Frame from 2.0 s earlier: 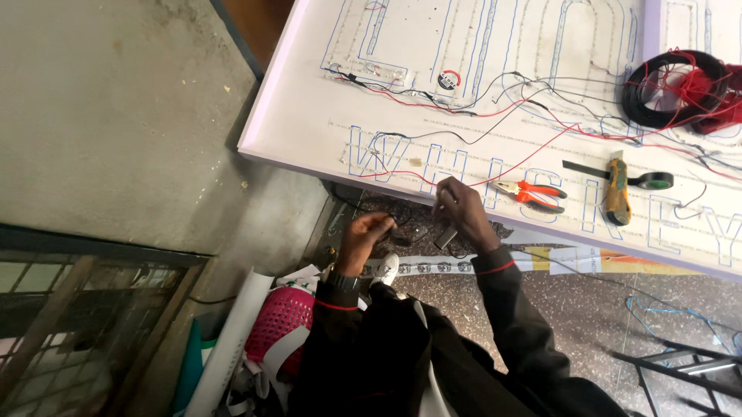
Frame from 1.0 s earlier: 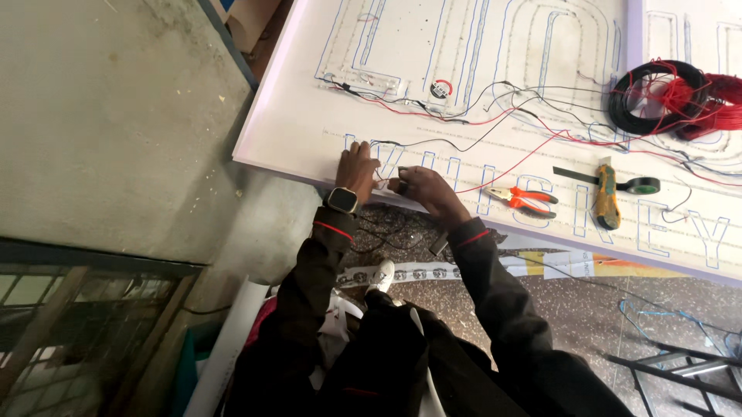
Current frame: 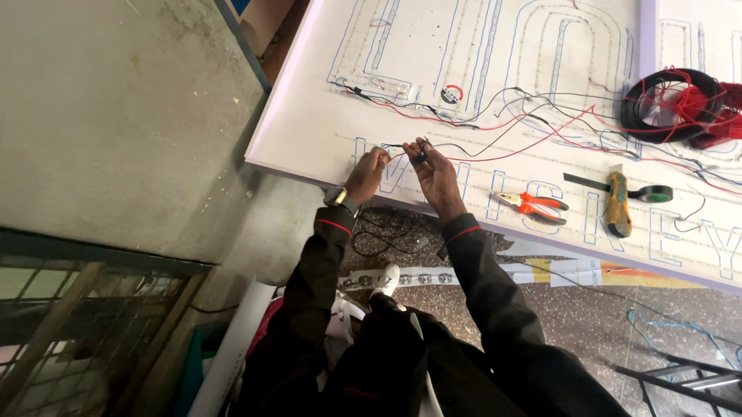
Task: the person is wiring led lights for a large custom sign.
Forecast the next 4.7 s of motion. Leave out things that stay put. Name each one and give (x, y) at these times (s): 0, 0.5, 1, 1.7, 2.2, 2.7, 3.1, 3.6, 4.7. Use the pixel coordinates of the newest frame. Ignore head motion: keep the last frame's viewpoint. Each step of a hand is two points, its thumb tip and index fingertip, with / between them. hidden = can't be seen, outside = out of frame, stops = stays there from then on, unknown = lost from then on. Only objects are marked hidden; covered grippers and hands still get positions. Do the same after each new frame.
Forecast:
strip of black electrical tape: (419, 155) (421, 159) (395, 172) (394, 173) (396, 176) (399, 180) (408, 178) (390, 175) (402, 166)
thin red wire lead: (487, 160) (487, 165) (474, 159) (483, 163) (477, 153) (477, 158) (480, 170) (485, 180) (500, 192)
left hand: (384, 154)/(389, 157) (385, 169)/(390, 170) (389, 166)/(388, 164) (385, 167)/(386, 156) (385, 167)/(390, 160) (381, 170)/(390, 164) (388, 168)/(390, 170) (386, 166)/(390, 165) (394, 172)/(396, 167)
right hand: (426, 146)/(417, 139) (426, 148)/(421, 144) (395, 174)/(394, 166) (387, 167)/(386, 158) (388, 169)/(387, 162) (393, 168)/(392, 176) (400, 157)/(399, 174) (395, 174)/(399, 157) (404, 162)/(400, 167)

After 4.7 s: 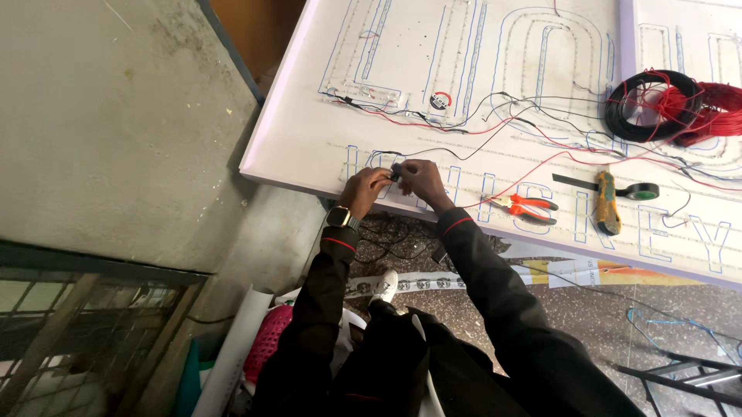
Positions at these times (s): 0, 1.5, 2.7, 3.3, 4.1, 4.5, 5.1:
strip of black electrical tape: (395, 173) (390, 181) (399, 157) (404, 160) (397, 175) (386, 183) (399, 163)
thin red wire lead: (493, 196) (479, 186) (493, 198) (493, 204) (481, 188) (480, 180) (488, 201)
right hand: (397, 169)/(393, 174) (400, 184)/(390, 175) (395, 165)/(397, 171) (394, 167)/(404, 174) (401, 175)/(399, 161) (386, 188)/(386, 175) (396, 166)/(398, 172)

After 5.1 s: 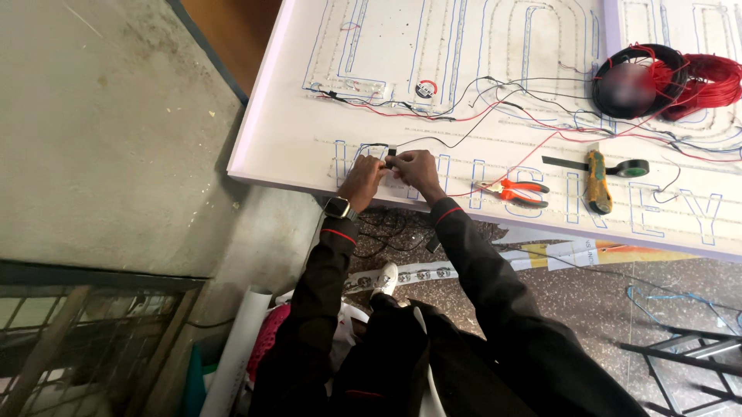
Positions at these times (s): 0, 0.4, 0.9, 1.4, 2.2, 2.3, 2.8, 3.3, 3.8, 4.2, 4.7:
thin red wire lead: (482, 188) (479, 180) (471, 162) (482, 186) (476, 164) (477, 162) (476, 166) (476, 169) (481, 167) (473, 164) (479, 161)
left hand: (386, 171)/(383, 169) (381, 171)/(382, 169) (369, 159)/(379, 160) (387, 170)/(384, 163) (374, 156)/(381, 158) (372, 159)/(377, 161) (379, 160)/(383, 158) (380, 163)/(385, 159) (383, 164)/(383, 163) (382, 161)/(380, 163) (383, 168)/(378, 160)
right hand: (388, 158)/(390, 164) (386, 150)/(393, 151) (381, 166)/(382, 163) (390, 157)/(392, 160) (388, 173)/(379, 161) (384, 172)/(380, 163) (389, 151)/(396, 153) (392, 150)/(394, 153) (409, 159)/(417, 169) (404, 181)/(407, 178) (386, 150)/(387, 152)

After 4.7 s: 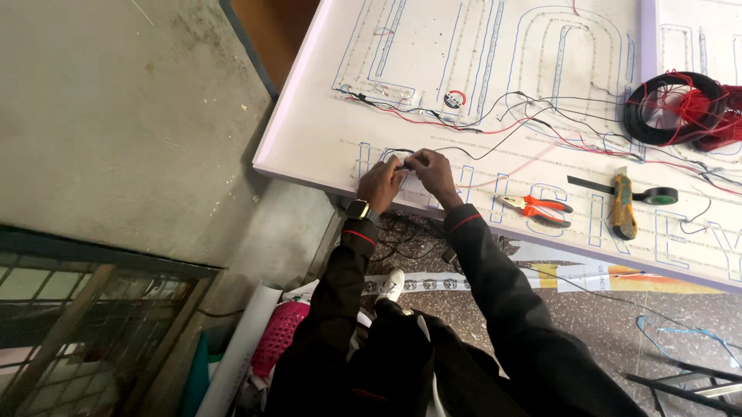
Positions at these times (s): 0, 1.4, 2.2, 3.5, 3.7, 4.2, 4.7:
strip of black electrical tape: (405, 166) (402, 167) (396, 162) (401, 151) stops
left hand: (403, 175)/(398, 167) (394, 170)/(397, 178) (387, 166)/(390, 162) (390, 145)/(394, 144) (390, 147)/(394, 145) (386, 148)/(390, 149) (371, 137)/(372, 135)
right hand: (407, 158)/(408, 160) (401, 163)/(401, 166) (400, 162)/(402, 160) (424, 156)/(423, 153) (423, 155)/(422, 153) (419, 152)/(422, 152) (421, 161)/(418, 157)

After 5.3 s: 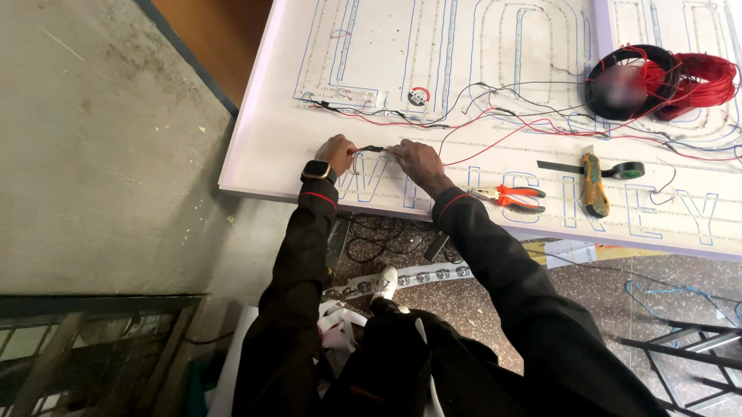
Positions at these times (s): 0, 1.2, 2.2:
left hand: (354, 158)/(358, 154) (353, 156)/(356, 157) (360, 143)/(363, 142)

